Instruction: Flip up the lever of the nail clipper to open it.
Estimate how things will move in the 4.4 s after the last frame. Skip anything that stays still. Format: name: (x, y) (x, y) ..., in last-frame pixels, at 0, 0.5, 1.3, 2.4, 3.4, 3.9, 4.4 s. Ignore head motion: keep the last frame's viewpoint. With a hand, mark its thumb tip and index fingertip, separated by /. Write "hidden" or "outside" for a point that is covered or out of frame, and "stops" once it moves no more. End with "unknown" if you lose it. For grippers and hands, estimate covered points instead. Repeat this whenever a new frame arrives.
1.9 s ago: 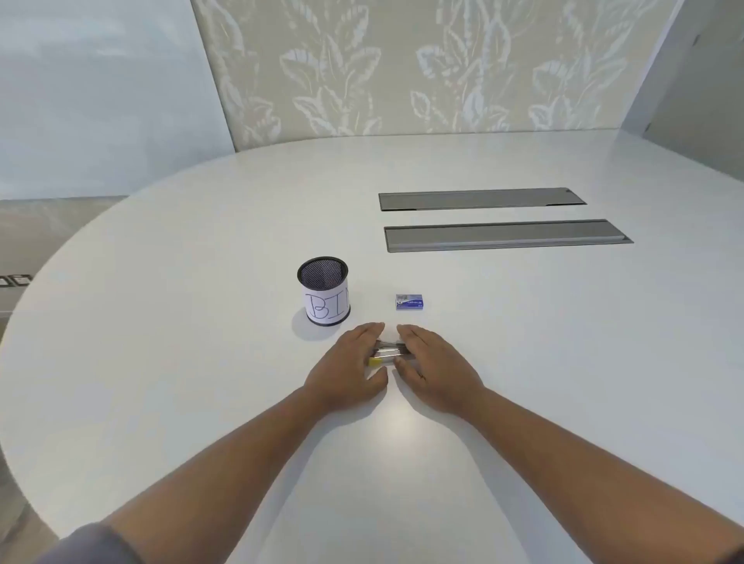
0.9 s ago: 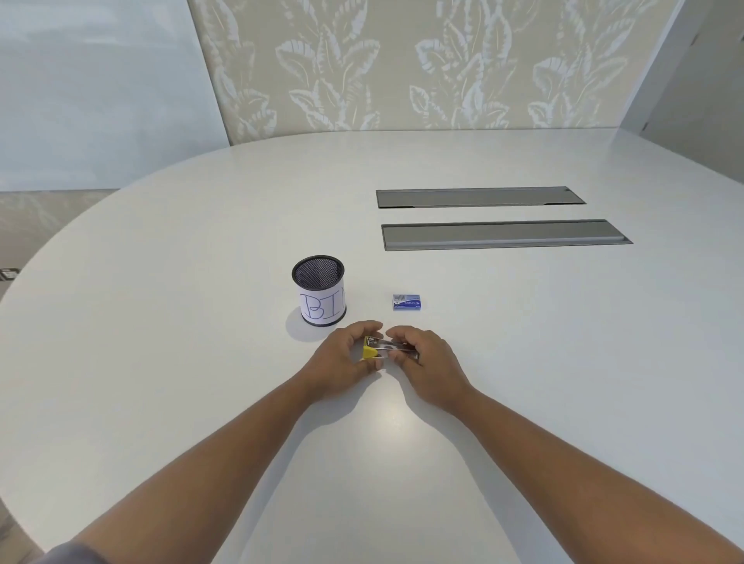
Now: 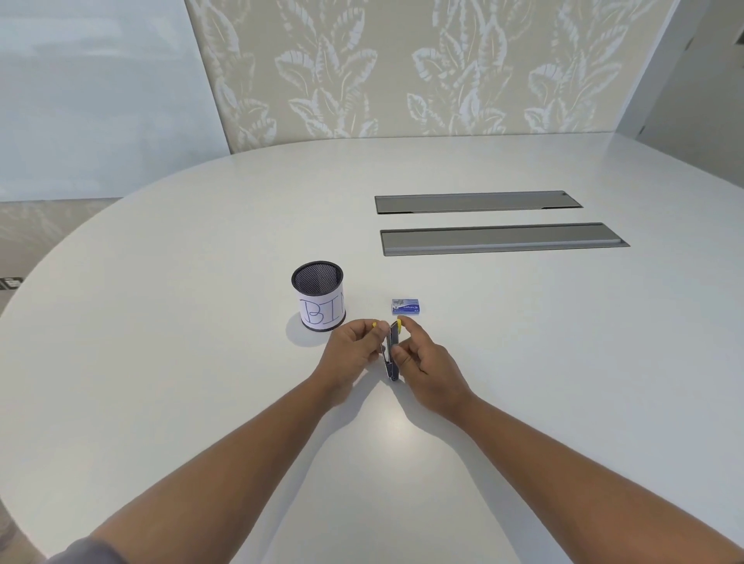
metal clipper-like stapler with yellow tips: (392, 351) (387, 365) (397, 365) (392, 364) (388, 356) (382, 363) (381, 358)
left hand: (388, 325)/(393, 333) (393, 327)/(397, 349) (388, 324)/(387, 353) (390, 328)/(395, 354) (376, 326)/(376, 346) (372, 323)/(359, 348) (367, 322)/(367, 349)
right hand: (396, 349)/(398, 319) (400, 337)/(402, 347) (402, 336)/(401, 361) (399, 329)/(404, 353) (369, 366)/(387, 354) (366, 365)/(394, 367) (367, 364)/(396, 366)

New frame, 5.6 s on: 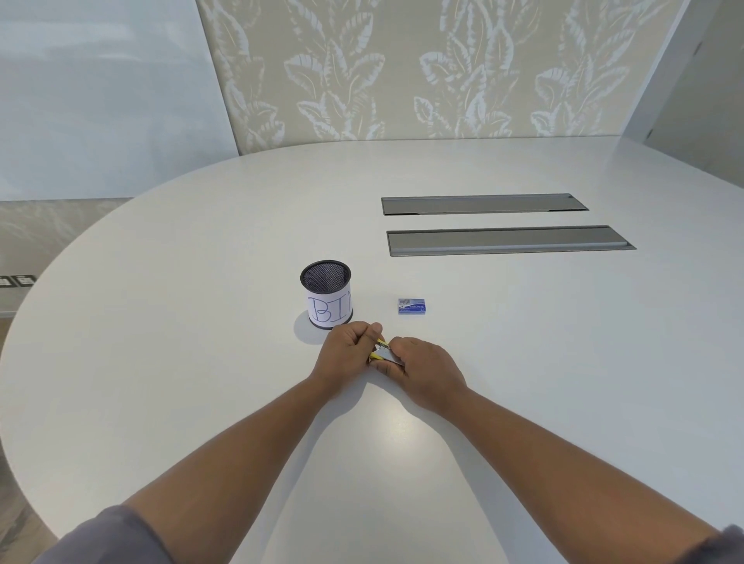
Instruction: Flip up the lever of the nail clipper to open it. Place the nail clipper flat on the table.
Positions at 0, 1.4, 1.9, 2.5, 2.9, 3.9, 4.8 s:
metal clipper-like stapler with yellow tips: (385, 352) (408, 343) (407, 343) (407, 345) (406, 346) (411, 350) (395, 353)
left hand: (377, 324)/(380, 348) (424, 372)/(401, 328) (426, 375)/(401, 318) (425, 376)/(407, 330) (425, 375)/(405, 331) (405, 331)/(402, 337) (377, 310)/(380, 330)
right hand: (375, 359)/(405, 365) (413, 308)/(391, 336) (409, 310)/(389, 342) (407, 310)/(392, 347) (406, 310)/(391, 347) (411, 320)/(399, 329) (421, 321)/(421, 351)

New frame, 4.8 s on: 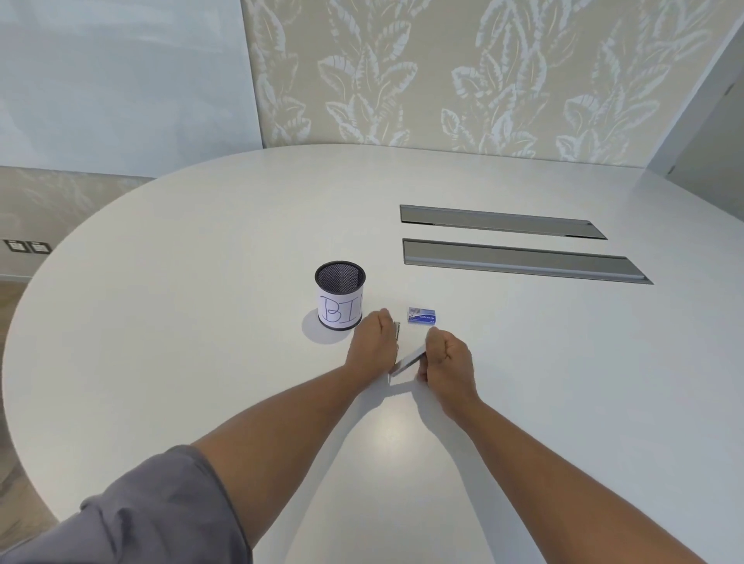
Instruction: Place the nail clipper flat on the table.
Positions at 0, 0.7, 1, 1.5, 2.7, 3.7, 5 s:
metal clipper-like stapler with yellow tips: (401, 362) (403, 365) (400, 364) (400, 366) (403, 386) stops
left hand: (388, 317)/(388, 337) (388, 322)/(396, 337) (379, 330)/(387, 332) (381, 332)/(383, 324) (399, 341)/(400, 336) (386, 344)/(404, 342) (391, 341)/(405, 339)
right hand: (431, 333)/(427, 363) (425, 359)/(422, 366) (417, 363)/(415, 375) (410, 385)/(403, 356) (401, 373)/(407, 344) (390, 376)/(394, 333) (392, 375)/(399, 352)

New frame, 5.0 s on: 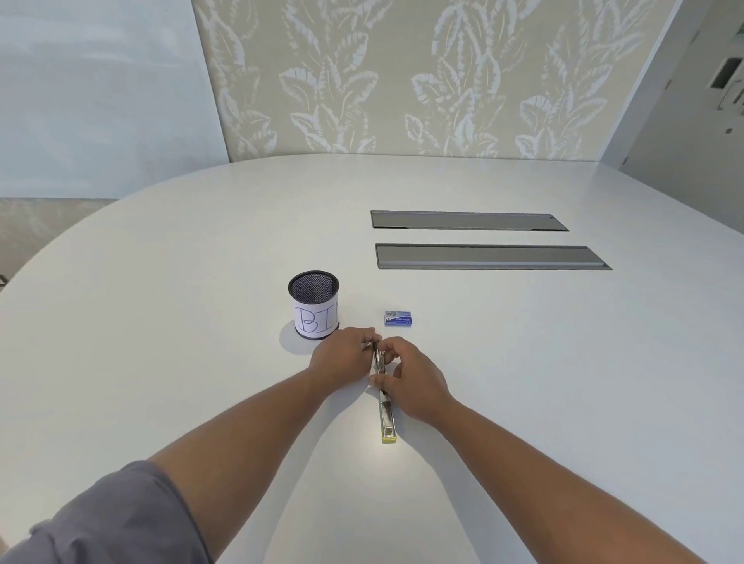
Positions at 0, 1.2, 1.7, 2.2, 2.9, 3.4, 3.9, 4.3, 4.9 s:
left hand: (369, 346)/(383, 342) (373, 335)/(374, 346) (372, 346)/(377, 344) (374, 356)/(377, 340) (377, 364)/(378, 359) (378, 363)/(380, 357) (371, 364)/(374, 357) (373, 364)/(368, 361) (358, 356)/(363, 352)
right hand: (372, 379)/(378, 355) (379, 380)/(376, 377) (379, 379)/(375, 374) (379, 380)/(375, 373) (381, 379)/(385, 376) stops

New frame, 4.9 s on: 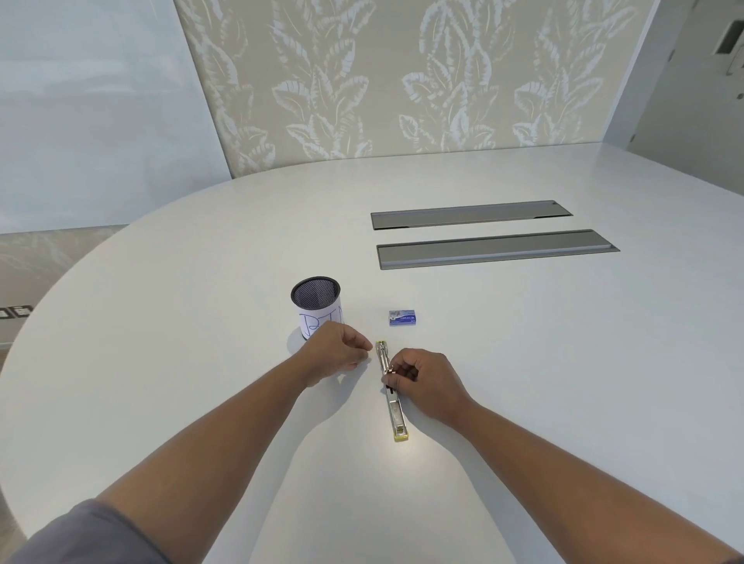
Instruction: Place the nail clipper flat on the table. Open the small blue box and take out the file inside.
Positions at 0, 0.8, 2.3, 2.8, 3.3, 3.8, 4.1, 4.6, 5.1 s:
left hand: (364, 357)/(368, 353) (362, 363)/(365, 363) (385, 349)/(385, 340) (398, 322)/(395, 306) (409, 322)/(403, 312) (400, 323)/(394, 313) stops
right hand: (387, 379)/(393, 377) (386, 379)/(393, 378) (387, 379)/(392, 378) (414, 343)/(405, 335) (412, 322)/(414, 305) (414, 321)/(412, 313) (415, 317)/(410, 310) stops

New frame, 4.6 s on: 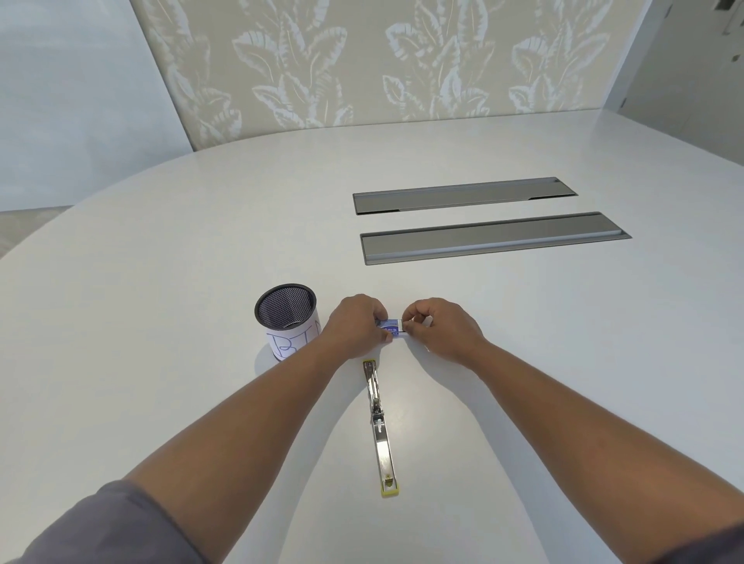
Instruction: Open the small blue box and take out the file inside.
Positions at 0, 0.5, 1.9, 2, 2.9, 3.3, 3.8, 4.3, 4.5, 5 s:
right hand: (408, 324)/(405, 325) (407, 323)/(406, 320) (404, 361)/(406, 349) (403, 361)/(404, 351) (411, 334)/(406, 328) (410, 334)/(403, 329) (404, 334)/(399, 318) (406, 337)/(402, 325) stops

